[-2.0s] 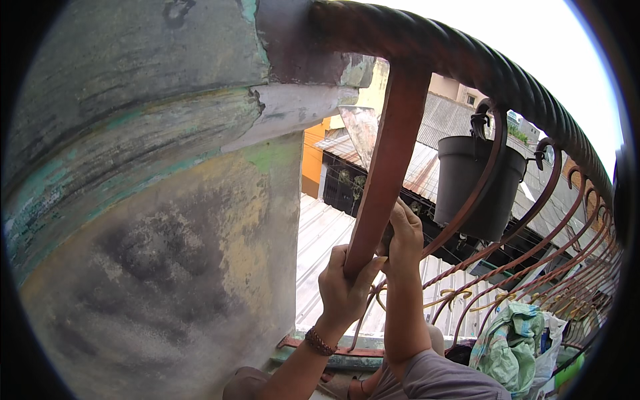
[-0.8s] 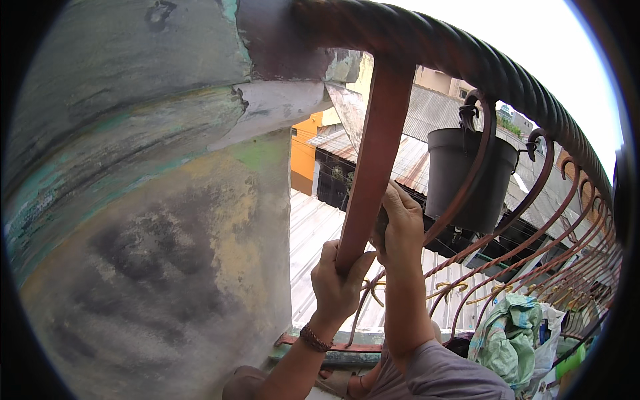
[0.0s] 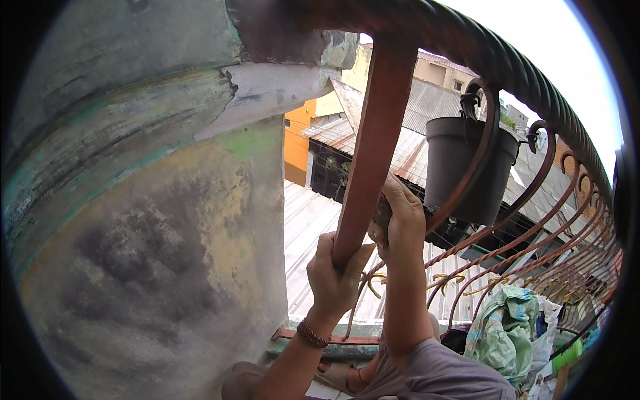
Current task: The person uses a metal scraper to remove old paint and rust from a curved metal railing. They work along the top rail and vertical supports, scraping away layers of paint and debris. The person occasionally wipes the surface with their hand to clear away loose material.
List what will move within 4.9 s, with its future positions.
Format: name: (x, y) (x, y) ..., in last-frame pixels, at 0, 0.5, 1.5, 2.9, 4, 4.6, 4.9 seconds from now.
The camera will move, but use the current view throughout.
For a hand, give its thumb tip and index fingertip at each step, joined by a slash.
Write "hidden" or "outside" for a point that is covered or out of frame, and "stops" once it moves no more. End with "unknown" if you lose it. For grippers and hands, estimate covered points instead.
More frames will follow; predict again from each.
right hand: (384, 173)/(368, 165) (383, 175)/(368, 165) (388, 176)/(381, 162) (386, 171)/(379, 153) (390, 171)/(379, 152) (389, 174)/(377, 156) (387, 175)/(375, 158)

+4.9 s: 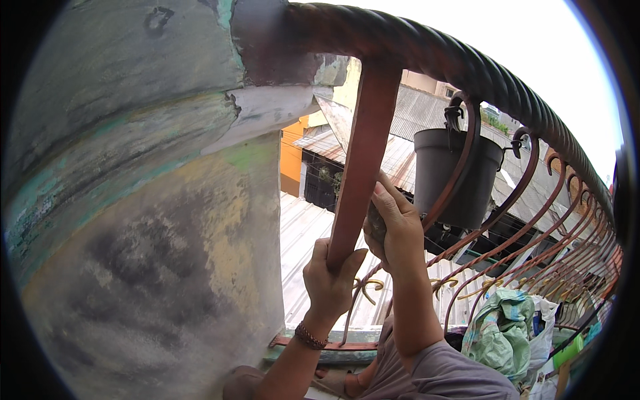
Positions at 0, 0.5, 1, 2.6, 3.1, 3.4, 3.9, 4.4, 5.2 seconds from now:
metal paint scraper: (343, 128) (345, 128) (342, 124) (341, 124) (344, 129) (344, 126) (346, 126) (346, 128) (367, 167)
right hand: (376, 184)/(366, 169) (376, 180)/(366, 164) (374, 181)/(364, 165) (374, 180)/(362, 166) (379, 180)/(367, 166) (375, 188)/(367, 169) (379, 184)/(374, 168) (381, 181)/(378, 160) (373, 174)/(369, 162)

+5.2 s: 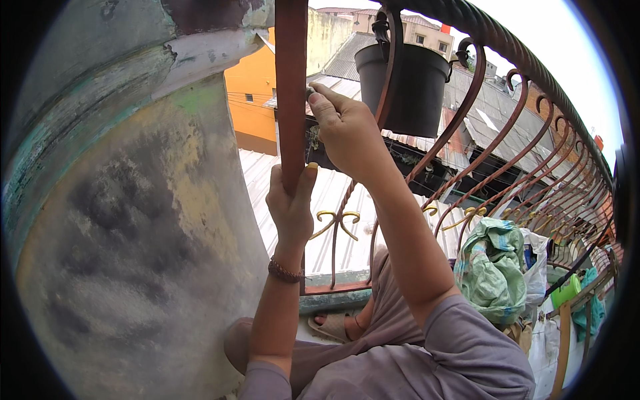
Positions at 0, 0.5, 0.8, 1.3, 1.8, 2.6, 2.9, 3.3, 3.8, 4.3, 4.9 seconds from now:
metal paint scraper: (310, 92) (314, 94) (319, 121) (320, 134) (323, 130) (312, 209) (325, 264) (311, 276) (322, 291) (313, 302) (301, 315)
dark sandpaper sheet: hidden hidden hidden hidden hidden hidden hidden hidden (265, 395) (271, 394) outside
left hand: (309, 165)/(303, 174) (313, 164)/(306, 171) (317, 163)/(307, 171) (318, 163)/(308, 170) (318, 162)/(308, 169) (270, 170)/(271, 165) (263, 177)/(249, 163) (171, 335)/(174, 345) outside (273, 397)/(249, 398) outside
right hand: (314, 96)/(313, 89) (314, 95)/(311, 88) (316, 98)/(313, 96) (315, 101)/(308, 99) (319, 98)/(306, 100) (319, 228)/(319, 206) (336, 281)/(325, 266) (308, 294)/(307, 290) (309, 294)/(318, 304) (302, 322)/(315, 326) (320, 319)/(294, 329)

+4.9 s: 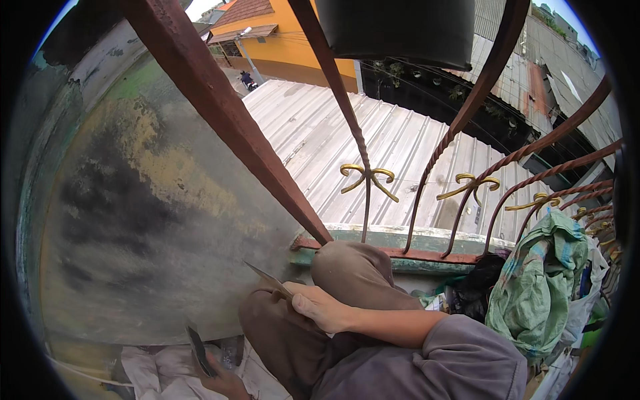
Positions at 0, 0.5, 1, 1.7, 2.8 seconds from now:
metal paint scraper: (280, 288) (418, 248) (366, 278) (379, 262) (385, 259)
dark sandpaper sheet: (200, 352) (354, 285) (342, 299) (326, 280) (318, 269)
left hand: (213, 354)/(202, 346) (328, 315)/(351, 290) (342, 262)/(329, 247) (339, 238)/(332, 237) (311, 269)/(308, 252)
right hand: (288, 302)/(277, 299) (393, 270)/(394, 242) (367, 289)/(362, 272) (379, 271)/(385, 268) (369, 261)/(399, 259)

